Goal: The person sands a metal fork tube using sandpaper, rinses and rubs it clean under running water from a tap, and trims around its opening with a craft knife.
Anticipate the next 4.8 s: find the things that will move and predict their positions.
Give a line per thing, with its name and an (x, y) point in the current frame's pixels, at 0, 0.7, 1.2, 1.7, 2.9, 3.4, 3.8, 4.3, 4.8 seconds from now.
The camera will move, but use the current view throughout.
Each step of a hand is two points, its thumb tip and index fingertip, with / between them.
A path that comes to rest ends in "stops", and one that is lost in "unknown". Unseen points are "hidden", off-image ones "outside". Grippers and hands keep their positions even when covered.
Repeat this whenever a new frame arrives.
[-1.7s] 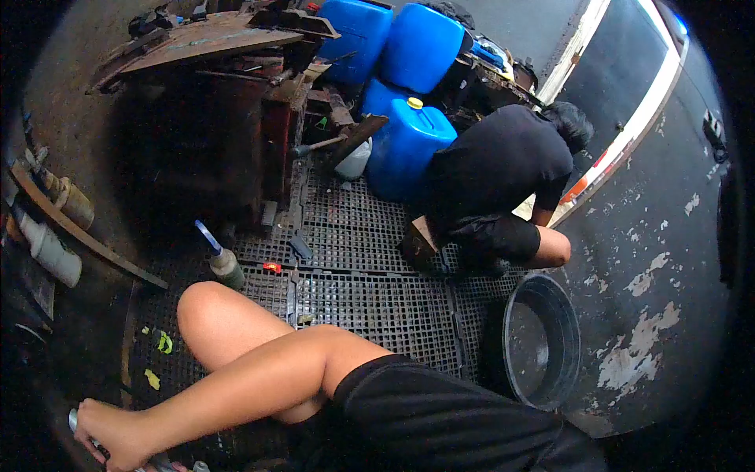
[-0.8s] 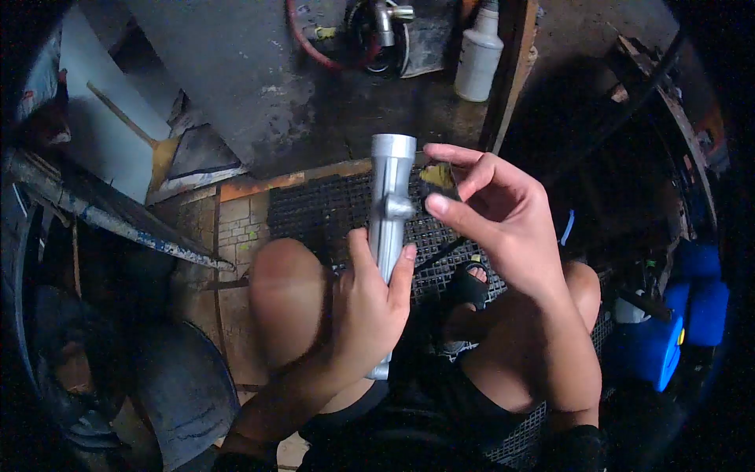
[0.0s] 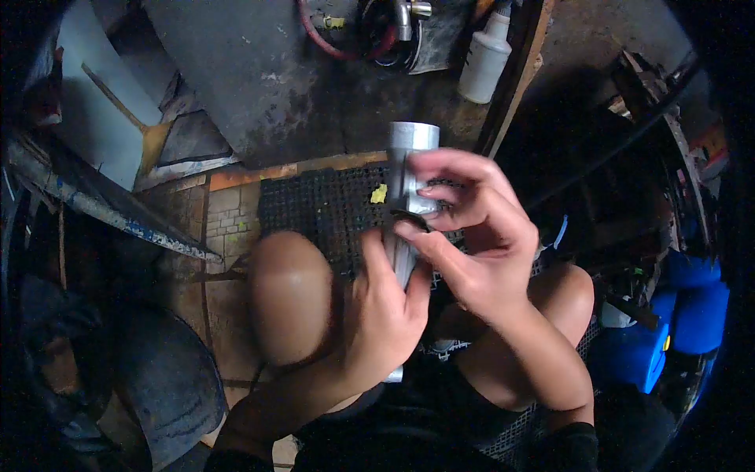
silver fork tube with brake mounting tabs: (403, 248) (378, 264) (374, 262) (567, 86) (622, 385) (620, 381) (622, 377) stops
small black and yellow sandpaper piece: (412, 218) (515, 152) (521, 165) (600, 169) (609, 391) hidden hidden hidden (605, 395)
left hand: (427, 264)/(395, 237) (345, 213)/(404, 237) (320, 225)/(404, 247) outside/(565, 75) (630, 388)/(620, 380) (624, 388)/(615, 380) (629, 382)/(625, 364) stops
right hand: (409, 226)/(444, 229) (505, 171)/(529, 184) (525, 181)/(533, 182) (596, 189)/(611, 151) (602, 393)/(629, 382) (599, 393)/(632, 383) (596, 387)/(632, 377) (606, 389)/(637, 375) (600, 392)/(630, 370)

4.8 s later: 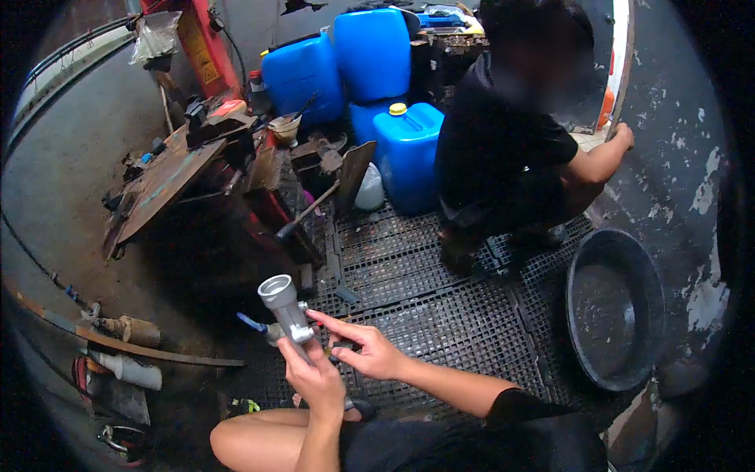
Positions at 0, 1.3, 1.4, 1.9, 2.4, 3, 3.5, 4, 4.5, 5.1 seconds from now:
silver fork tube with brake mounting tabs: (303, 341) (302, 341) (302, 342) (308, 345) (326, 287) hidden hidden hidden hidden hidden
small black and yellow sandpaper piece: (342, 346) (340, 345) (339, 344) hidden hidden hidden hidden hidden hidden (208, 340)
left hand: (310, 337)/(303, 333) (292, 336)/(299, 325) (290, 336)/(298, 324) (281, 330)/(315, 332) (309, 346)/(290, 329) outside outside outside unknown
right hand: (337, 356)/(315, 312) (342, 351)/(317, 308) (343, 344)/(319, 306) (376, 313)/(371, 308) (370, 392)/(370, 387) (349, 424)/(350, 420) (337, 423)/(338, 419) (335, 406)/(337, 402) (305, 405)/(307, 402) (207, 341)/(201, 332)

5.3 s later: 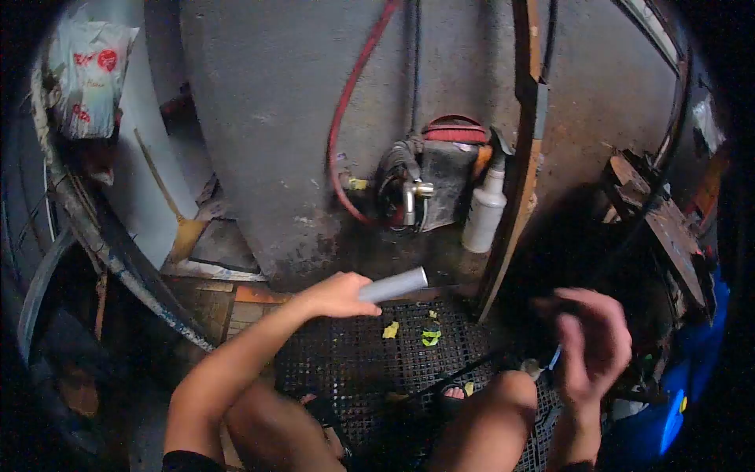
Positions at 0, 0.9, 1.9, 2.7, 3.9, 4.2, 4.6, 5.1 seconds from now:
silver fork tube with two round lugs: (372, 293) (404, 295) (379, 319) (408, 319) (338, 278) (359, 285) (351, 287) (335, 282)
small black and yellow sandpaper piece: (552, 309) (449, 153) (398, 283) (413, 286) (401, 306) (345, 210) (345, 241) (346, 276)
left hand: (379, 312)/(370, 297) (436, 275)/(419, 260) (381, 334)/(385, 316) (425, 317)/(419, 298) (316, 197)/(341, 234) (349, 212)/(378, 227) (321, 204)/(349, 235) (297, 214)/(327, 235)
right hand: (560, 318)/(562, 296) (450, 156)/(451, 150) (395, 289)/(399, 282) (418, 277)/(415, 268) (405, 311)/(405, 305) (375, 251)/(355, 217) (365, 309)/(344, 287) (350, 270)/(357, 258)

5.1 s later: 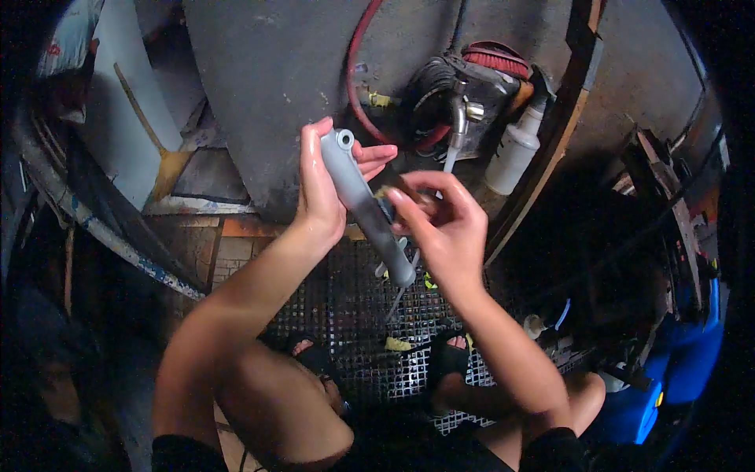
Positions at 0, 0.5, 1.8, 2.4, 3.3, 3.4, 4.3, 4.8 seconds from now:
silver fork tube with two round lugs: (367, 212) (368, 195) (381, 204) (346, 194) (409, 205) (413, 217) (412, 203) (403, 200)
small black and yellow sandpaper piece: (387, 205) (369, 197) (384, 212) (396, 250) (420, 204) (402, 241) (424, 226) (411, 191)
left hand: (319, 119)/(358, 150) (332, 117)/(375, 143) (358, 119)/(379, 144) (261, 97)/(310, 129) (357, 99)/(387, 107) (386, 128)/(412, 126) (439, 163)/(429, 149) (406, 122)/(412, 144)
right hand: (395, 197)/(402, 181) (378, 204)/(384, 163) (397, 229)/(396, 190) (413, 264)/(400, 234) (407, 248)/(407, 216) (397, 262)/(405, 237) (431, 257)/(441, 222) (426, 217)/(435, 175)

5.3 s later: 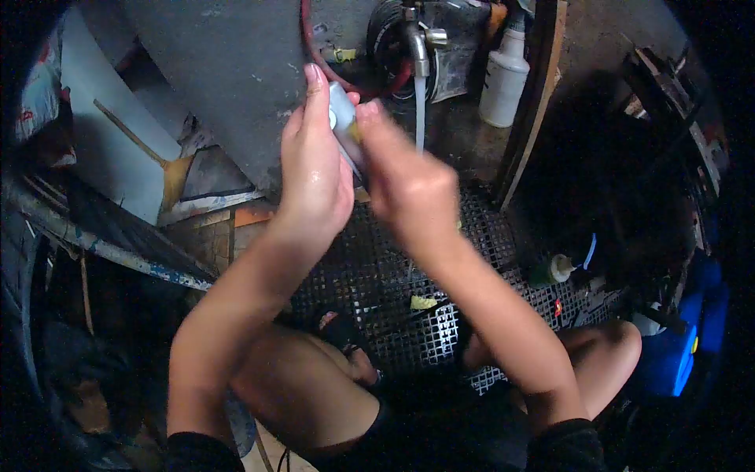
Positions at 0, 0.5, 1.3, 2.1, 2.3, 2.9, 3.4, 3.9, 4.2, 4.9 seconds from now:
silver fork tube with two round lugs: (353, 151) (378, 201) (320, 194) (334, 168) (296, 171) (302, 181) (327, 186) (323, 204) (313, 215) (297, 187)
small black and yellow sandpaper piece: (355, 131) (382, 134) (330, 180) (332, 197) (333, 200) hidden hidden hidden (313, 153) hidden
left hand: (303, 70)/(340, 87) (330, 93)/(354, 112) (297, 38)/(316, 43) (314, 45)/(315, 66) (249, 36)/(260, 61) (296, 39)/(280, 60) (325, 40)/(320, 66) (260, 46)/(296, 58) (262, 41)/(309, 64) (247, 40)/(279, 65)
right hand: (391, 166)/(371, 110) (392, 176)/(391, 121) (342, 214)/(346, 201) (340, 203)/(351, 150) (336, 248)/(330, 210) outside (397, 41)/(398, 52) (296, 139)/(297, 128) (298, 167)/(296, 144) (338, 230)/(324, 197)

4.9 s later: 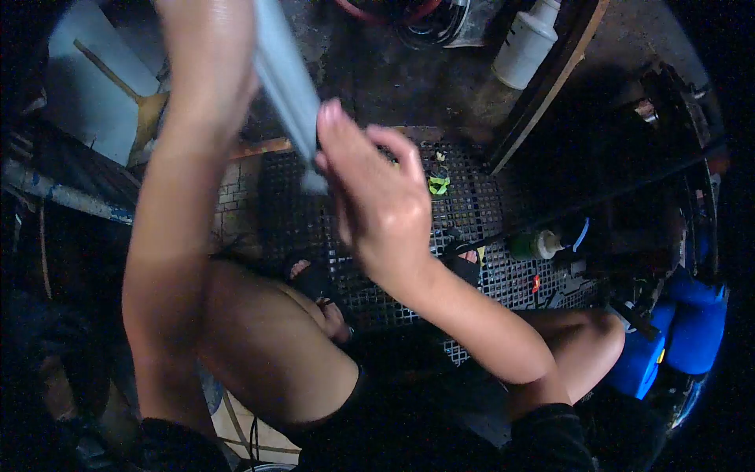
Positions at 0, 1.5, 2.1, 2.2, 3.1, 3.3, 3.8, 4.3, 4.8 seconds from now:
silver fork tube with two round lugs: (290, 92) (297, 109) (321, 108) (316, 110) (302, 100) (276, 87) (331, 137) (356, 187) (373, 186)
small black and yellow sandpaper piece: hidden (395, 196) (408, 189) (395, 186) (338, 95) (318, 195) (312, 178) (346, 241) (361, 252)
left hand: outside outside outside outside outside outside outside/(396, 4) outside/(464, 49) outside/(466, 62)
right hand: (333, 162)/(323, 115) (411, 205)/(398, 195) (408, 205)/(407, 184) (394, 215)/(399, 190) (362, 159)/(346, 102) (366, 244)/(313, 193) (389, 226)/(334, 185) (399, 272)/(359, 241) (416, 284)/(374, 255)

